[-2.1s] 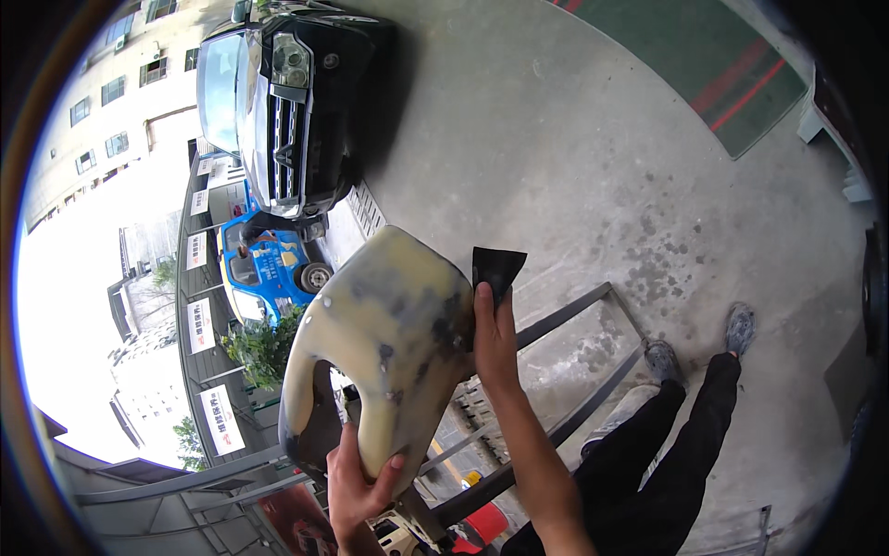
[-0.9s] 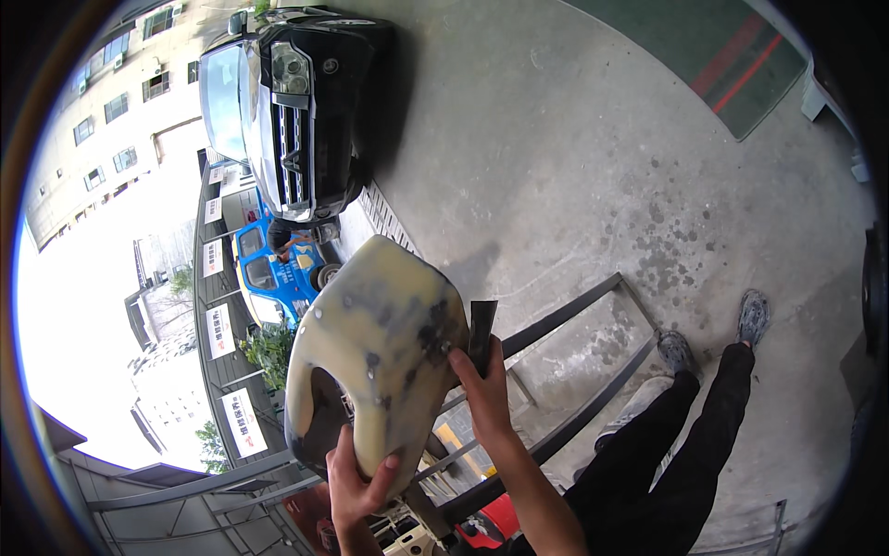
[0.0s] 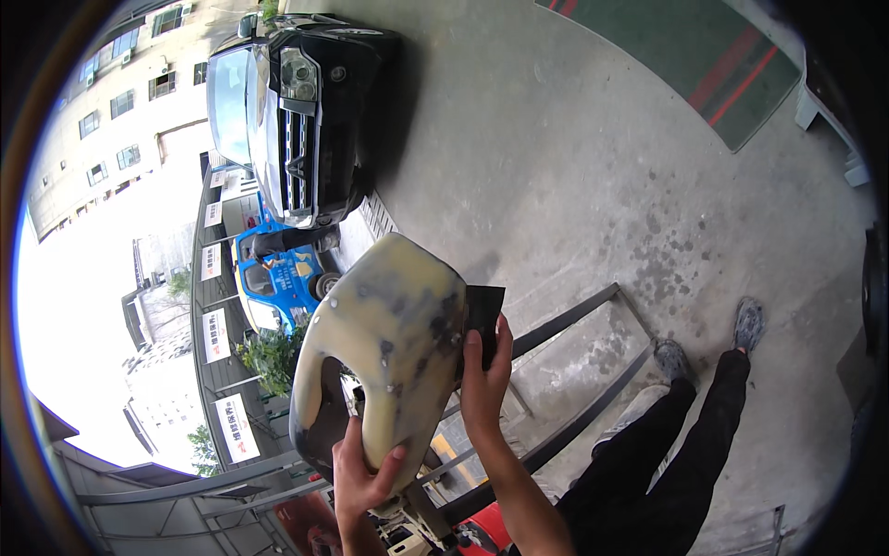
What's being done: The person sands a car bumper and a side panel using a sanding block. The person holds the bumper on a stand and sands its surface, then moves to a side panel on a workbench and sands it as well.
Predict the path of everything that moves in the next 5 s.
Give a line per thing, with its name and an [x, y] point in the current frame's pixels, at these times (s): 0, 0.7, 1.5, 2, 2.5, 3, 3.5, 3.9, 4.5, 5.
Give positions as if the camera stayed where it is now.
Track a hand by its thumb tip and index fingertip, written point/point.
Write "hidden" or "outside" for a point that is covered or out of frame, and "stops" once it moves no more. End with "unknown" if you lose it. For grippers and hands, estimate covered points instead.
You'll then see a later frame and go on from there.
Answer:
black sanding block with sandpaper: [483, 317] [505, 312] [523, 291] [517, 309] [515, 278] [520, 303] [516, 302] [514, 263] [530, 280] [520, 326]
left hand: [407, 447]/[376, 437] [412, 447]/[383, 437] [420, 439]/[391, 429] [422, 441]/[396, 428] [424, 441]/[392, 432] [425, 438]/[394, 429] [419, 438]/[391, 426] [419, 434]/[389, 424] [420, 441]/[391, 431] [424, 442]/[396, 430]
right hand: [475, 331]/[495, 313] [487, 328]/[501, 322] [499, 307]/[546, 291] [494, 324]/[522, 308] [498, 310]/[502, 305] [500, 321]/[495, 315] [493, 323]/[485, 316] [499, 294]/[488, 289] [525, 298]/[527, 287] [508, 351]/[521, 350]

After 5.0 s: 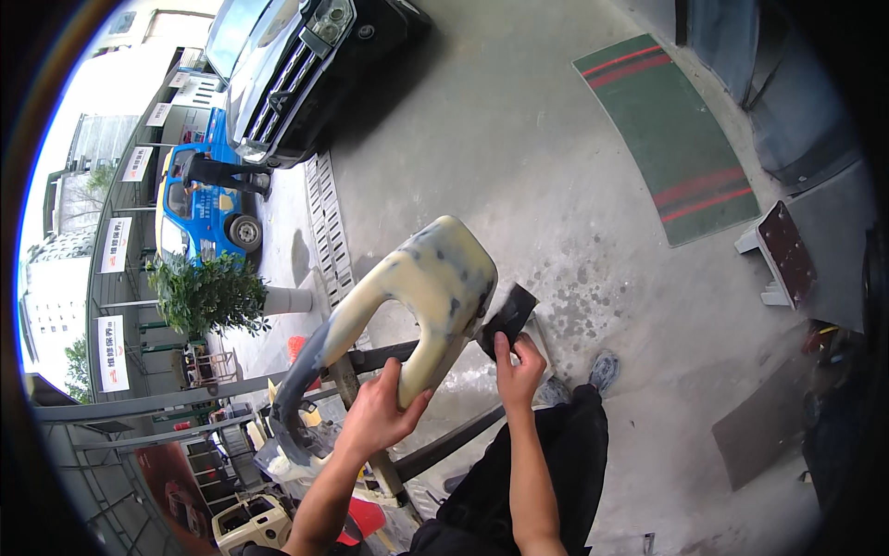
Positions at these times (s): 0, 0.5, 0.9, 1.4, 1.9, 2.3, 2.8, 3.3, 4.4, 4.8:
black sanding block with sandpaper: [508, 318] [495, 336] [506, 336] [501, 328] [495, 337] [502, 314] [501, 313] [491, 334] [498, 325] [491, 335]
right hand: [496, 334]/[502, 336] [489, 347]/[494, 335] [499, 344]/[505, 324] [476, 338]/[487, 312] [472, 349]/[482, 323] [480, 335]/[489, 307] [477, 332]/[489, 303] [475, 343]/[483, 316] [478, 338]/[483, 312] [471, 345]/[479, 320]

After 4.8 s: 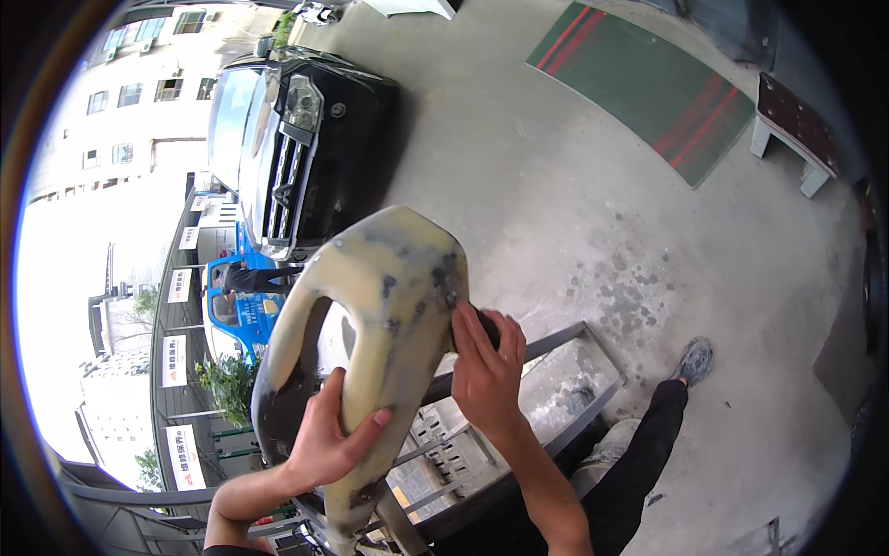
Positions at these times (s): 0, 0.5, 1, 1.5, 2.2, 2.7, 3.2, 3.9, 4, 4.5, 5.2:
black sanding block with sandpaper: [482, 328] [478, 335] [482, 310] [482, 304] [476, 327] [481, 318] [488, 313] [486, 322] [481, 338] [479, 330] [479, 326]

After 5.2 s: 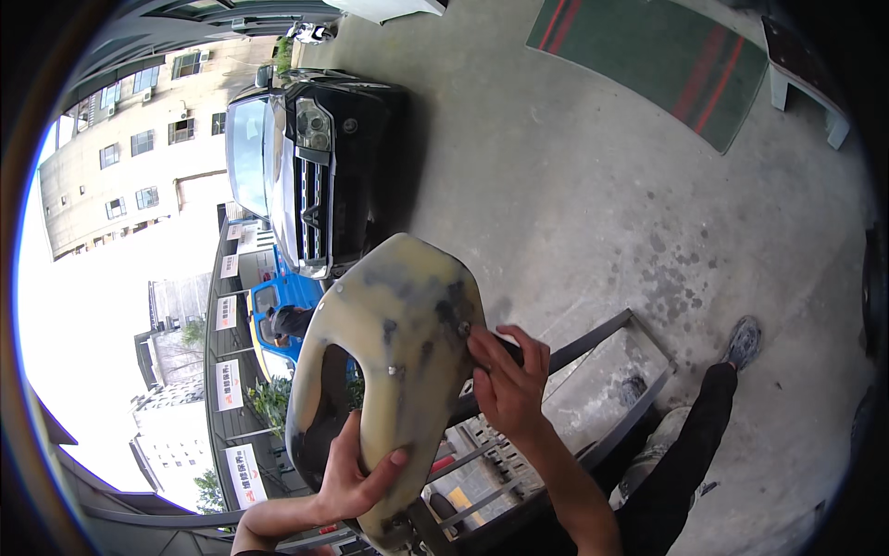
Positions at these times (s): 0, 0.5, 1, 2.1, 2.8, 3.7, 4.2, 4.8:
black sanding block with sandpaper: [504, 350] [501, 366] [503, 328] [514, 319] [487, 317] [500, 325] [488, 307] [484, 306]
right hand: [475, 365]/[475, 336] [475, 376]/[475, 346] [474, 352]/[476, 330] [501, 317]/[494, 309] [464, 318]/[479, 305] [468, 326]/[479, 310] [460, 320]/[476, 301] [460, 323]/[481, 297]

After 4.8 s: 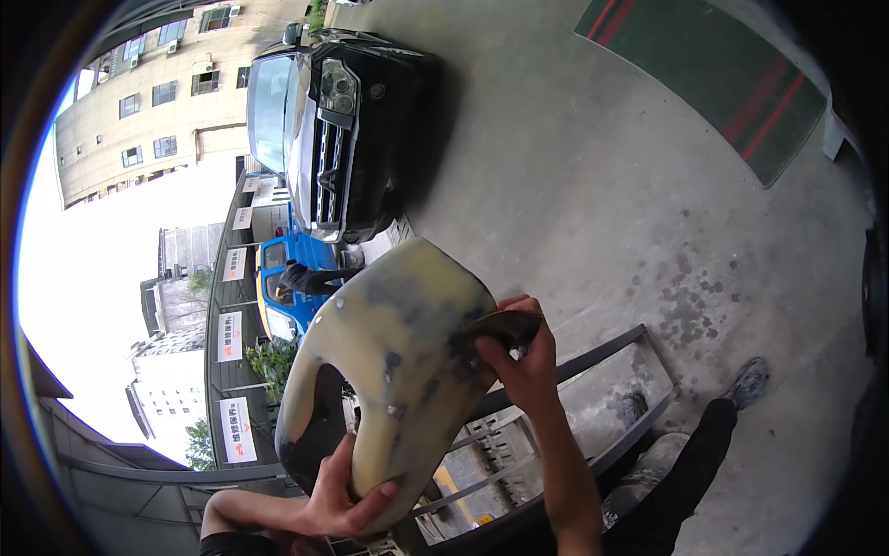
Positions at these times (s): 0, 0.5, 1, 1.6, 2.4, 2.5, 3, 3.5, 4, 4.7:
black sanding block with sandpaper: [506, 329] [507, 329] [513, 351] [513, 351] [515, 346] [517, 348] [498, 361] [519, 352] [521, 337] [527, 331]
left hand: [396, 489]/[380, 448] [400, 490]/[381, 450] [397, 489]/[381, 449] [394, 494]/[379, 449] [400, 497]/[380, 458] [400, 498]/[378, 459] [403, 500]/[382, 464] stops
right hand: [476, 345]/[503, 318] [478, 345]/[506, 323] [480, 353]/[505, 334] [477, 353]/[505, 333] [479, 359]/[509, 331] [482, 359]/[511, 332] [475, 367]/[497, 341] [484, 359]/[513, 333] [480, 368]/[502, 293] [490, 354]/[506, 297]

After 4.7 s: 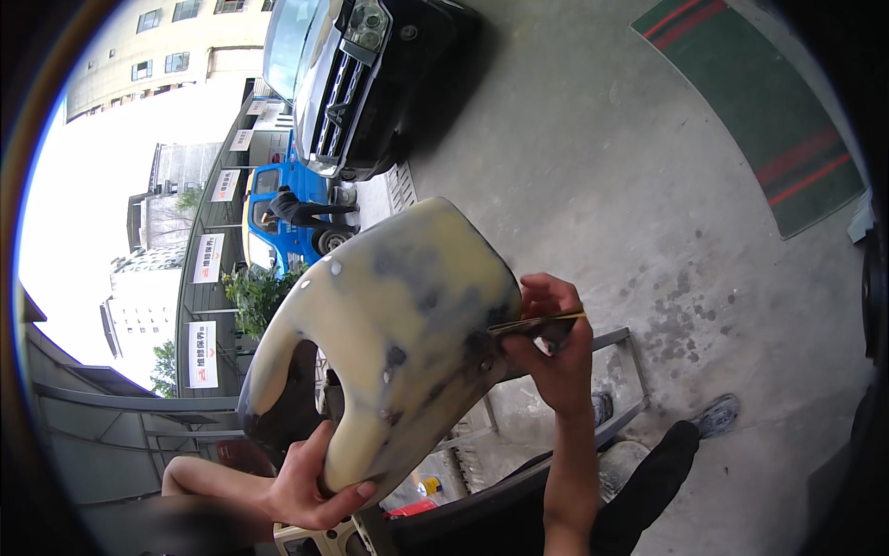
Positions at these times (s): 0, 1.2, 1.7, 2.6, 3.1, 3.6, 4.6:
black sanding block with sandpaper: [539, 325] [535, 328] [540, 333] [748, 385] [653, 479] [631, 487] [583, 500]
left hand: [375, 492]/[353, 450] [378, 491]/[358, 443] [382, 488]/[358, 444] [453, 451]/[419, 426] outside outside outside
right hand: [493, 343]/[522, 282] [491, 328]/[524, 305] [504, 338]/[526, 313] [738, 389]/[737, 372] [647, 481]/[658, 472] [664, 452]/[668, 446] [577, 500]/[583, 492]

